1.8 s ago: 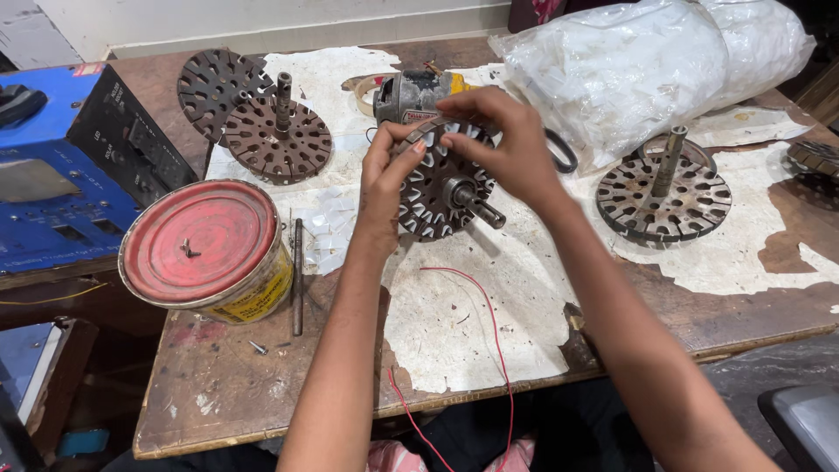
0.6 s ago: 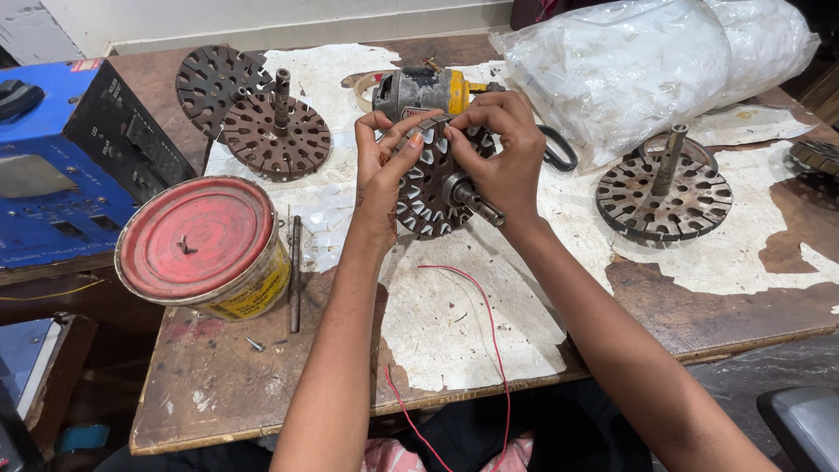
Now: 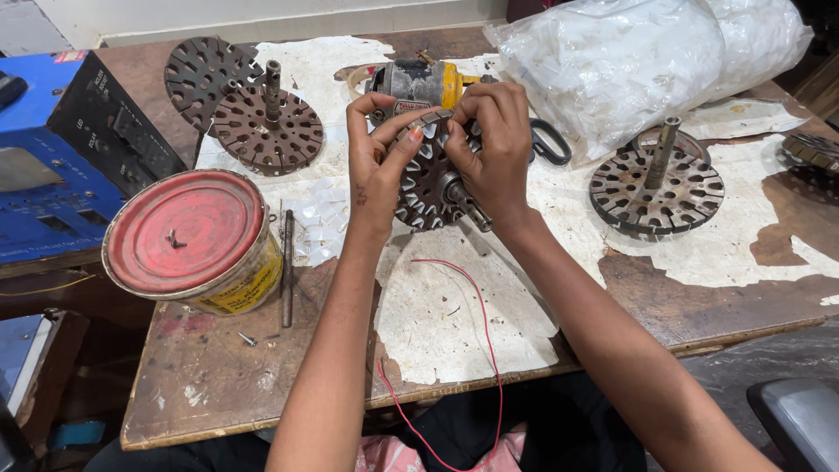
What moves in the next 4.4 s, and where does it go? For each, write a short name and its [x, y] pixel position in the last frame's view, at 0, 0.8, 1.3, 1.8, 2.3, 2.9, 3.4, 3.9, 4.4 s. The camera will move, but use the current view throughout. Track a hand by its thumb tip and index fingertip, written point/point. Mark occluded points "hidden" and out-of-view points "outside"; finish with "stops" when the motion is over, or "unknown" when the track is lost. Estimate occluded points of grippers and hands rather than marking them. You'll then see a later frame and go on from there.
round slotted metal stator with shaft and white slot liners: [433, 174] [427, 172] [431, 173] [424, 173] [418, 171] [429, 169] [437, 166] [434, 167] [398, 166]
small white insulation paper piece: hidden hidden hidden hidden [407, 112] [423, 121] [448, 119] [425, 120] [484, 88]
left hand: [418, 130]/[390, 102] [409, 136]/[381, 108] [412, 133]/[378, 131] [398, 134]/[367, 131] [399, 144]/[376, 124] [427, 136]/[427, 102] [439, 128]/[438, 100] [429, 135]/[429, 104] [368, 141]/[361, 117]
right hand: [451, 125]/[464, 120] [429, 127]/[458, 139] [435, 136]/[476, 126] [432, 119]/[453, 125] [423, 115]/[443, 123] [444, 125]/[452, 133] [462, 120]/[469, 135] [449, 123]/[458, 126] [499, 85]/[493, 114]

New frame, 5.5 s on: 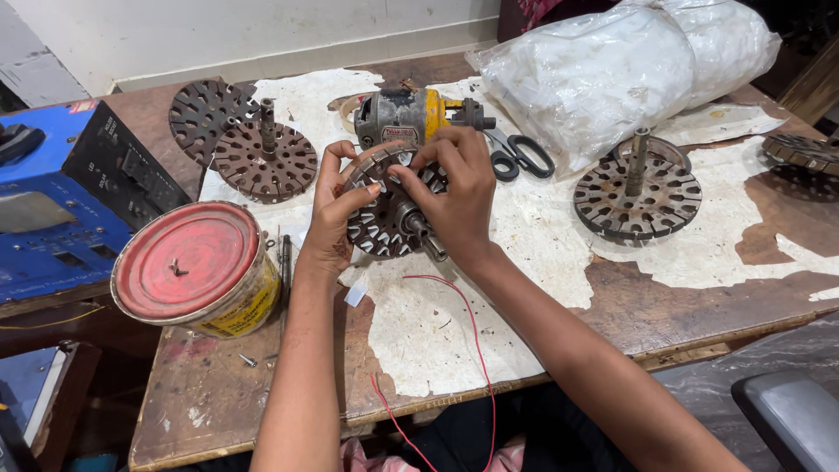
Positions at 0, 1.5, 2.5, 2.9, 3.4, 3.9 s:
left hand: [376, 190]/[356, 154] [379, 198]/[390, 152] [395, 187]/[393, 157] [402, 181]/[397, 159] [356, 161]/[373, 149] [367, 162]/[385, 153]
right hand: [396, 166]/[423, 163] [398, 167]/[412, 156] [403, 158]/[418, 147] [409, 160]/[418, 149] [412, 147]/[413, 124] [395, 156]/[390, 145]

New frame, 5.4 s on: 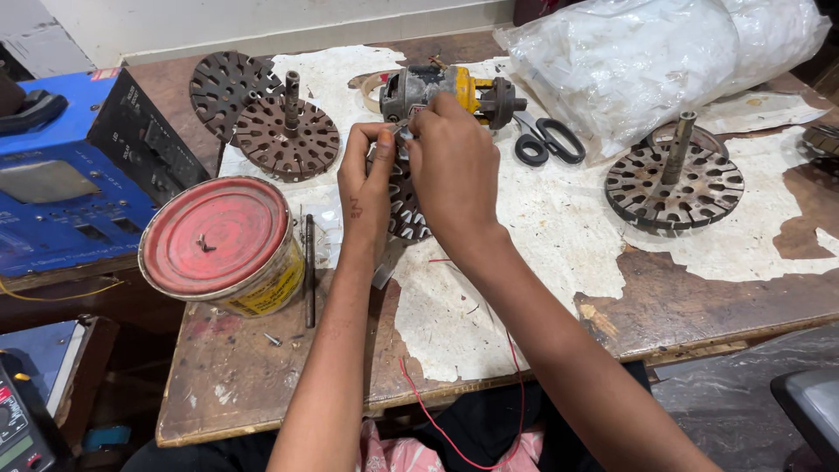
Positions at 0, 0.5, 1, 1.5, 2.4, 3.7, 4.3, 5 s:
round slotted metal stator with shaft and white slot liners: [409, 190] [406, 187] [412, 182] [417, 184] [421, 175] [413, 182] [415, 183] [432, 176]
small white insulation paper piece: [404, 134] [382, 133] hidden hidden [417, 109] hidden hidden [433, 118]
left hand: [386, 132]/[393, 140] [367, 134]/[375, 145] [382, 128]/[381, 139] [383, 130]/[385, 139] [392, 129]/[392, 122] [379, 126]/[385, 132] [382, 124]/[384, 138] [422, 112]/[416, 123]
right hand: [413, 143]/[416, 134] [390, 136]/[406, 131] [397, 130]/[412, 128] [402, 131]/[414, 130] [426, 108]/[428, 82] [398, 130]/[398, 86] [401, 126]/[400, 100] [436, 123]/[448, 112]

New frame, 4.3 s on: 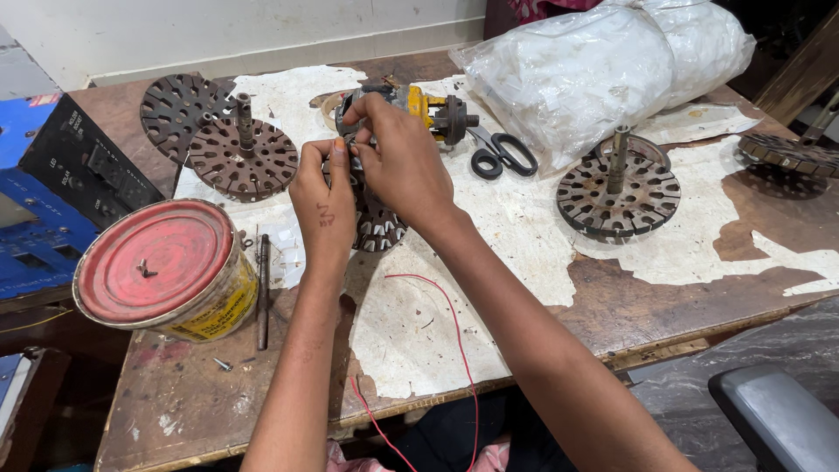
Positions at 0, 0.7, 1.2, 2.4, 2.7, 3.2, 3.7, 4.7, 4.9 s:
round slotted metal stator with shaft and white slot liners: [375, 199] [390, 193] [388, 180] [398, 176] [384, 172] [374, 187] [367, 191] [364, 189] [368, 182]
left hand: [339, 143]/[343, 156] [376, 131]/[373, 141] [378, 112]/[374, 120] [398, 105]/[396, 116] [369, 106]/[369, 106] [344, 137]/[354, 131] [333, 126]/[360, 133] [320, 131]/[344, 134] [322, 131]/[343, 132]
right hand: [357, 144]/[354, 120] [391, 141]/[402, 130] [387, 119]/[389, 114] [408, 116]/[422, 118] [449, 103]/[449, 108] [400, 147]/[390, 155] [397, 151]/[384, 150] [380, 143]/[373, 141] [379, 133]/[377, 128]

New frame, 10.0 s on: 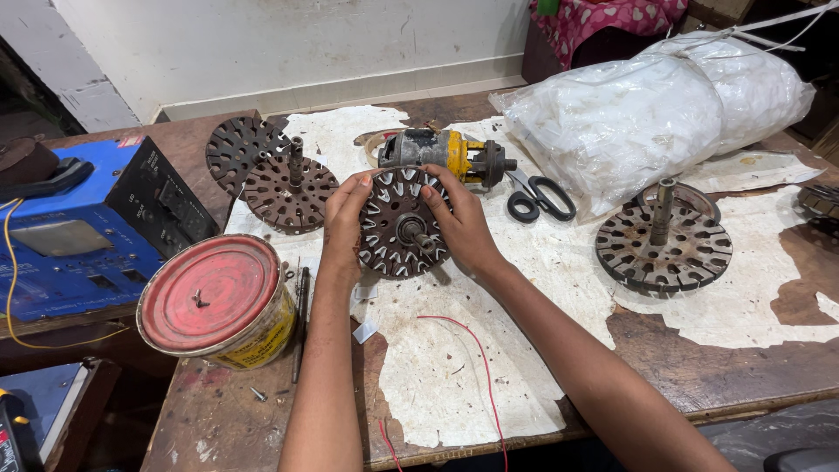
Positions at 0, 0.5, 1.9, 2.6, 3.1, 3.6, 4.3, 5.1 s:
left hand: [367, 180]/[386, 178] [367, 179]/[386, 178] [374, 177]/[393, 179] stops
right hand: [423, 188]/[423, 172] [425, 188]/[423, 173] [406, 198]/[408, 176] [404, 190]/[424, 167] [410, 188]/[421, 177] [399, 196]/[410, 185] [396, 192]/[410, 183] [396, 188]/[405, 176]

